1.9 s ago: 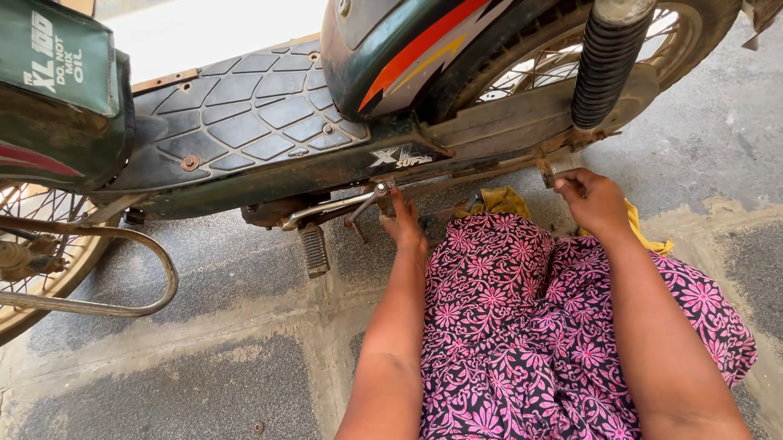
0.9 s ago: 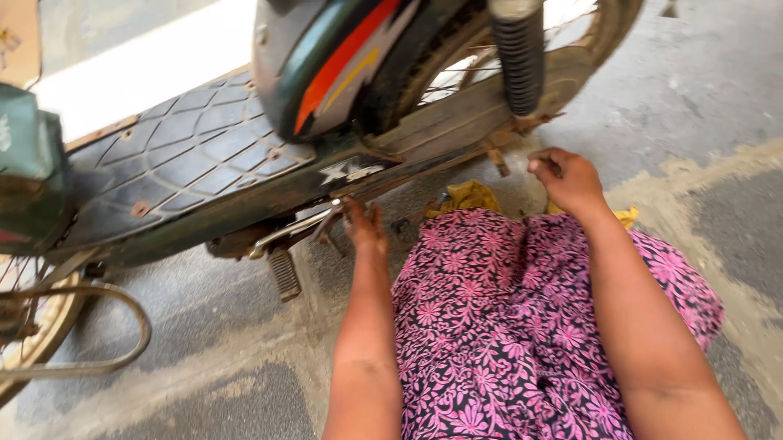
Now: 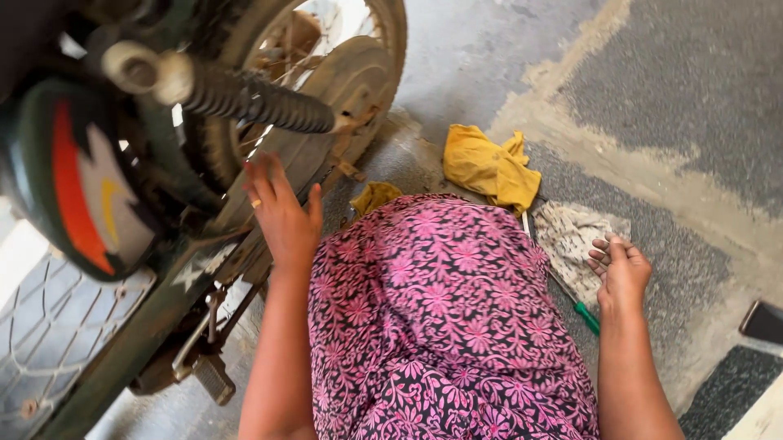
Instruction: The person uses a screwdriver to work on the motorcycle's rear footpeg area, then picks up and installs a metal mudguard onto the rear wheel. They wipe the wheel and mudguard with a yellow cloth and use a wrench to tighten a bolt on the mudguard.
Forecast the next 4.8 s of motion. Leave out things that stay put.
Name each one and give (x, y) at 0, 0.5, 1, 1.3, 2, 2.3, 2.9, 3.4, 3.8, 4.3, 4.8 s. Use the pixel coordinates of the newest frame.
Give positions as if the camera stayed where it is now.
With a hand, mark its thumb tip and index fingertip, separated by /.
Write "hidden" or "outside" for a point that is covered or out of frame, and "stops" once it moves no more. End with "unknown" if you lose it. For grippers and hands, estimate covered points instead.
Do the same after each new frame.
bright yellow cloth: (489, 167) (489, 167) (489, 167) (507, 163) (448, 168) (425, 195) (468, 210) (470, 224) (454, 219) stops
left hand: (316, 184)/(273, 156) (318, 180)/(271, 143) (318, 180)/(280, 142) (317, 186)/(279, 148) (427, 179)/(432, 147) (396, 182)/(396, 175) (450, 211)/(438, 201) (459, 218)/(461, 206) (430, 209)/(431, 213) (453, 220)/(449, 210) (375, 183)/(357, 168)
right hand: (615, 238)/(611, 237) (605, 248)/(600, 246) (557, 235)/(556, 230) (522, 212)/(497, 179) (446, 177)/(442, 164) (455, 205)/(452, 201) (504, 227)/(506, 213) (474, 212)/(467, 219) (467, 194)/(468, 197) (468, 179)/(462, 170) (451, 177)/(461, 179)

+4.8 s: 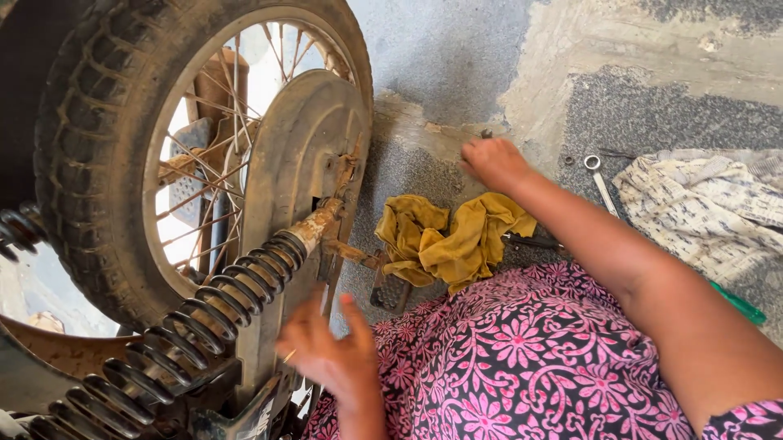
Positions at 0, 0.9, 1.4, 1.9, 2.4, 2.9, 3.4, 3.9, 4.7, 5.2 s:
grey metal chain guard: (291, 193) (297, 210) (296, 209) (294, 199) (287, 200) (297, 205) (298, 208) (304, 208) stops
left hand: (349, 292)/(321, 283) (330, 287)/(263, 258) (320, 281)/(262, 251) (314, 277)/(267, 265) (311, 284)/(256, 264) (314, 285)/(262, 267) (313, 284)/(265, 265) (316, 281)/(242, 276) (316, 283)/(239, 278) (312, 287)/(239, 277)
right hand: (460, 166)/(473, 161) (328, 104)/(297, 96) (327, 105)/(299, 104) (327, 99)/(300, 90) (312, 115)/(309, 107) (347, 194)/(340, 181) (347, 198)/(348, 190) (351, 193)/(352, 188) (350, 199)/(357, 188) (353, 201)/(358, 191)

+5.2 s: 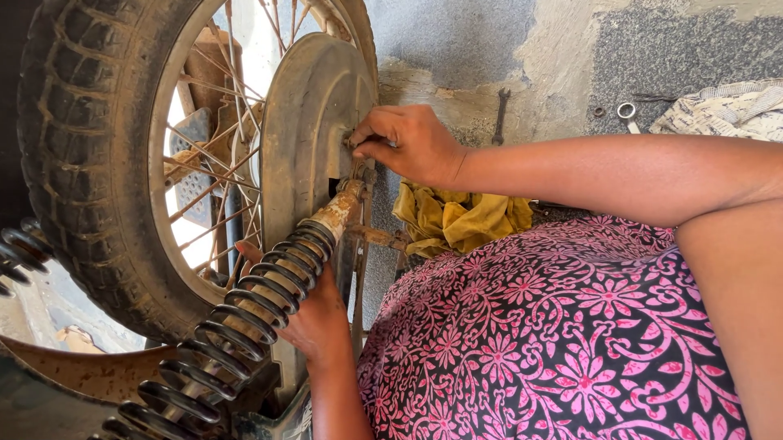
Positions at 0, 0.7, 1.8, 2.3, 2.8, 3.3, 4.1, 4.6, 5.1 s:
right hand: (356, 152)/(360, 139) (356, 142)/(361, 134) (348, 146)/(364, 139) (347, 149)/(358, 141) (349, 146)/(346, 133) (347, 150)/(353, 138) (344, 141)/(366, 136) (346, 147)/(366, 141) (353, 160)/(355, 147)

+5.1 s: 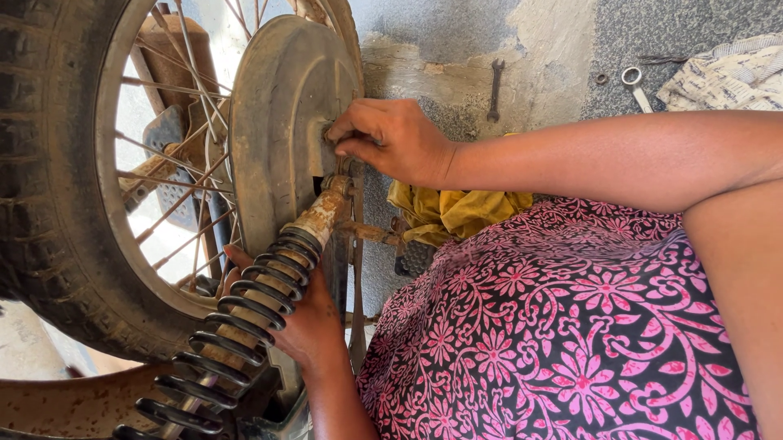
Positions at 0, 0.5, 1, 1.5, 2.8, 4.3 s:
grey metal chain guard: (283, 164) (282, 165) (285, 164) (286, 164) (287, 163) (264, 162)
left hand: (315, 253)/(226, 253) (313, 255)/(226, 254) (312, 254)/(225, 252) (315, 257)/(226, 251) (314, 254)/(227, 252) (318, 253)/(225, 277)
right hand: (337, 152)/(338, 138) (332, 145)/(345, 133) (328, 135)/(356, 134) (330, 130)/(347, 123) (331, 128)/(365, 136) (340, 148)/(326, 132)

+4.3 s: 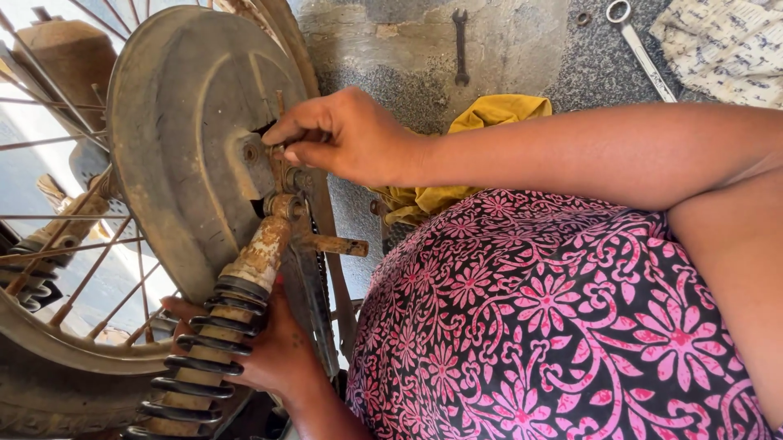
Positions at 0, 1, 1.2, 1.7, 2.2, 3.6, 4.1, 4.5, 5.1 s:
grey metal chain guard: (208, 177) (217, 179) (221, 180) (229, 176) (227, 177) (239, 172) (214, 178) stops
small metal bolt: (276, 150) (255, 152) (261, 152) (267, 150) hidden (246, 164) stops
left hand: (278, 272)/(172, 310) (281, 274)/(180, 306) (270, 274)/(178, 303) (266, 270)/(182, 298) (275, 268)/(183, 293) (273, 275)/(182, 291) (253, 293)/(164, 318) (263, 294)/(171, 323) (255, 321)/(179, 347)
right hand: (289, 158)/(272, 141) (267, 158)/(258, 146) (273, 163)/(272, 149) (276, 155)/(284, 147) (276, 159)/(274, 139) (310, 110)/(333, 116) (621, 14)/(627, 17) (601, 95)/(615, 70) (465, 67)/(455, 55)

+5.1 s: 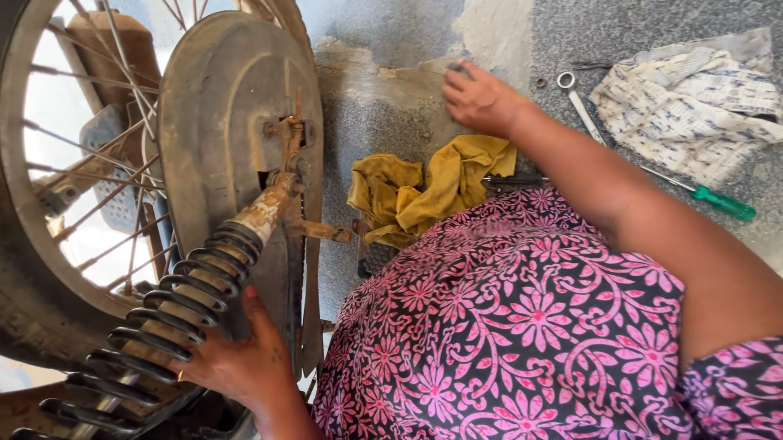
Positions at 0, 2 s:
grey metal chain guard: (232, 165) (121, 107)
left hand: (249, 288)/(172, 301) (427, 422)/(421, 417)
right hand: (462, 105)/(454, 95) (425, 48)/(413, 49)

